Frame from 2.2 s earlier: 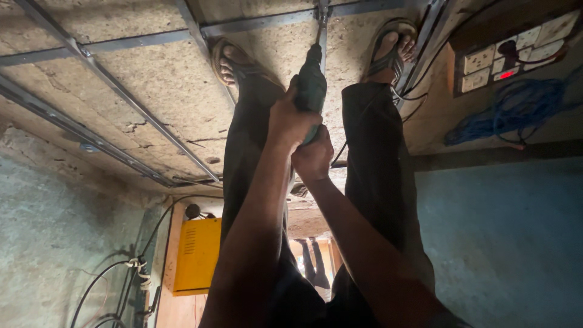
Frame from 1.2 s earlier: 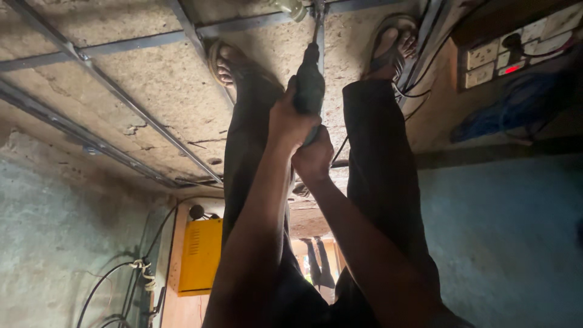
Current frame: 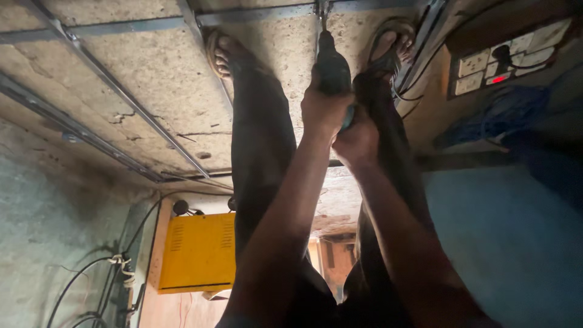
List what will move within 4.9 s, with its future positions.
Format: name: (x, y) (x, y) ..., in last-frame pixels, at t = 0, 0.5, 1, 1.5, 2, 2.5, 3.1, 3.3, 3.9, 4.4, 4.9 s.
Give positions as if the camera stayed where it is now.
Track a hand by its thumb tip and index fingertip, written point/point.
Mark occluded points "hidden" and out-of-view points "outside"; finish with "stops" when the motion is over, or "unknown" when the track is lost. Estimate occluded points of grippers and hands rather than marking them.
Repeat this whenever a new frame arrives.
left hand: (351, 96)/(321, 64) (357, 93)/(309, 69) (351, 94)/(318, 72) (349, 93)/(315, 67) (351, 90)/(309, 64) (351, 92)/(308, 65) (349, 93)/(311, 64) (351, 93)/(313, 66) (350, 90)/(310, 62) stops
right hand: (323, 123)/(344, 109) (322, 114)/(343, 89) (324, 116)/(335, 98) (324, 120)/(342, 105) (325, 117)/(343, 95) (328, 113)/(340, 99) (323, 119)/(338, 101) (323, 122)/(338, 104) (324, 119)/(336, 102) (324, 114)/(335, 98) (324, 121)/(336, 103)

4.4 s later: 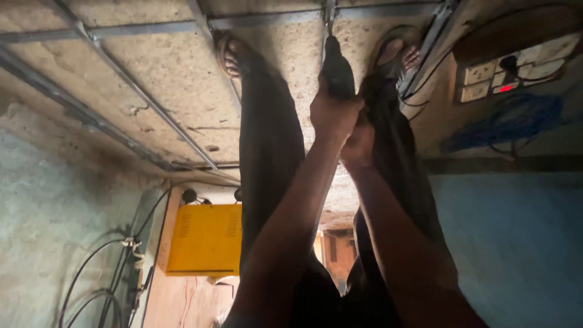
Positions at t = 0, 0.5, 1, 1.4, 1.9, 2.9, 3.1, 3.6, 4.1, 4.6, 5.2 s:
green corded electric drill: (339, 78) (336, 76) (337, 74) (338, 73) (336, 72) (339, 70) (338, 68) (340, 66) (340, 66) (336, 66) (333, 73)
left hand: (361, 96)/(319, 66) (358, 96)/(320, 66) (360, 90)/(317, 68) (360, 94)/(318, 68) (360, 90)/(319, 66) (360, 90)/(322, 64) (358, 89)/(324, 65) (360, 86)/(323, 61) (358, 85)/(324, 62) (354, 85)/(332, 63) (346, 87)/(335, 67)
right hand: (331, 119)/(343, 104) (330, 125)/(344, 108) (331, 120)/(341, 105) (330, 121)/(344, 104) (329, 119)/(341, 105) (329, 119)/(347, 103) (330, 116)/(349, 101) (330, 116)/(349, 98) (332, 115)/(349, 99) (330, 114)/(349, 99) (344, 123)/(361, 99)

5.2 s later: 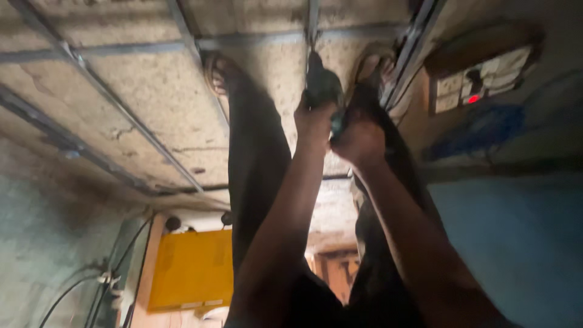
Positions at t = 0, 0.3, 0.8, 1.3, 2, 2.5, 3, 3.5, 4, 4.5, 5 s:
green corded electric drill: (323, 89) (329, 87) (332, 82) (337, 80) (336, 87) (330, 86) (339, 81) (339, 84) (342, 84) (329, 78) (332, 82)
left hand: (337, 102)/(325, 83) (341, 103)/(324, 82) (347, 95)/(331, 76) (338, 90)/(342, 79) (354, 99)/(342, 80) (346, 97)/(341, 88) (351, 95)/(340, 77) (357, 92)/(341, 75) (359, 87)/(338, 74) (349, 89)/(347, 85) (345, 93)/(346, 88)
right hand: (337, 137)/(351, 113) (337, 136)/(354, 117) (340, 133)/(354, 116) (366, 107)/(369, 94) (348, 130)/(360, 92) (358, 121)/(364, 92) (357, 141)/(349, 102) (345, 133)/(353, 102) (332, 133)/(346, 100) (340, 129)/(351, 105) (339, 133)/(357, 84)

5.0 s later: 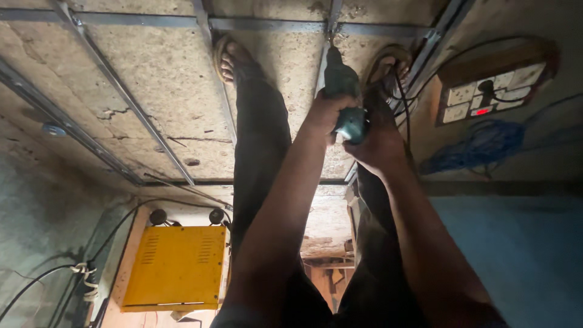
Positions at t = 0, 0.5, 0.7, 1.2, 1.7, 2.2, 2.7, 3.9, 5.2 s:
green corded electric drill: (343, 89) (344, 90) (342, 89) (343, 89) (342, 87) (322, 100) (307, 125) (245, 81) (246, 80)
left hand: (355, 101)/(355, 96) (354, 100)/(353, 91) (354, 99)/(353, 93) (354, 99)/(354, 92) (350, 95)/(350, 87) (330, 109)/(330, 98) (310, 116)/(311, 114) (252, 87)/(253, 71) (252, 85)/(254, 71)
right hand: (346, 141)/(368, 93) (350, 145)/(368, 88) (352, 141)/(369, 90) (354, 134)/(370, 95) (356, 132)/(368, 97) (340, 155)/(354, 124) (330, 175)/(335, 145) (261, 124)/(266, 105) (260, 124)/(264, 110)

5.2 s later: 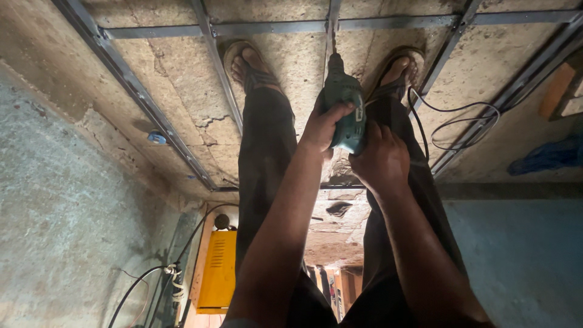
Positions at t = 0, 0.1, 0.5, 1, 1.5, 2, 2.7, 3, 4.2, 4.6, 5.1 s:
green corded electric drill: (343, 101) (343, 101) (343, 102) (344, 97) (340, 96) (339, 97) (338, 96) (340, 97) (335, 95) stops
left hand: (350, 106)/(347, 90) (348, 106)/(345, 88) (349, 106)/(346, 89) (349, 103)/(341, 93) (357, 110)/(329, 89) (356, 111)/(336, 87) (349, 105)/(337, 91) (350, 104)/(338, 93) (348, 103)/(335, 93) (348, 102)/(332, 86) (343, 102)/(333, 93)
right hand: (360, 144)/(365, 130) (359, 143)/(365, 131) (357, 142)/(364, 125) (363, 142)/(367, 130) (364, 139)/(368, 118) (360, 137)/(369, 102) (360, 139)/(367, 124) (358, 137)/(366, 127) (349, 141)/(366, 120) (351, 134)/(365, 127) (348, 133)/(359, 115)

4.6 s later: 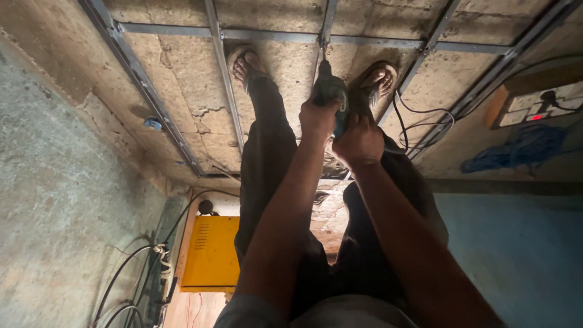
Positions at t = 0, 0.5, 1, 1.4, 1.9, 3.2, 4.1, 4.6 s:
green corded electric drill: (330, 92) (327, 92) (327, 94) (327, 92) (316, 94) (326, 95) (329, 94) (331, 95)
left hand: (340, 100)/(326, 86) (336, 100)/(327, 92) (336, 99)/(327, 89) (336, 94)/(324, 88) (312, 107)/(312, 96) (334, 113)/(313, 94) (337, 115)/(312, 96) (339, 114)/(314, 94)
right hand: (341, 127)/(353, 122) (339, 126)/(349, 111) (341, 131)/(351, 118) (338, 134)/(349, 112) (325, 138)/(333, 122) (324, 133)/(338, 121) (320, 135)/(337, 119) (320, 133)/(335, 126)

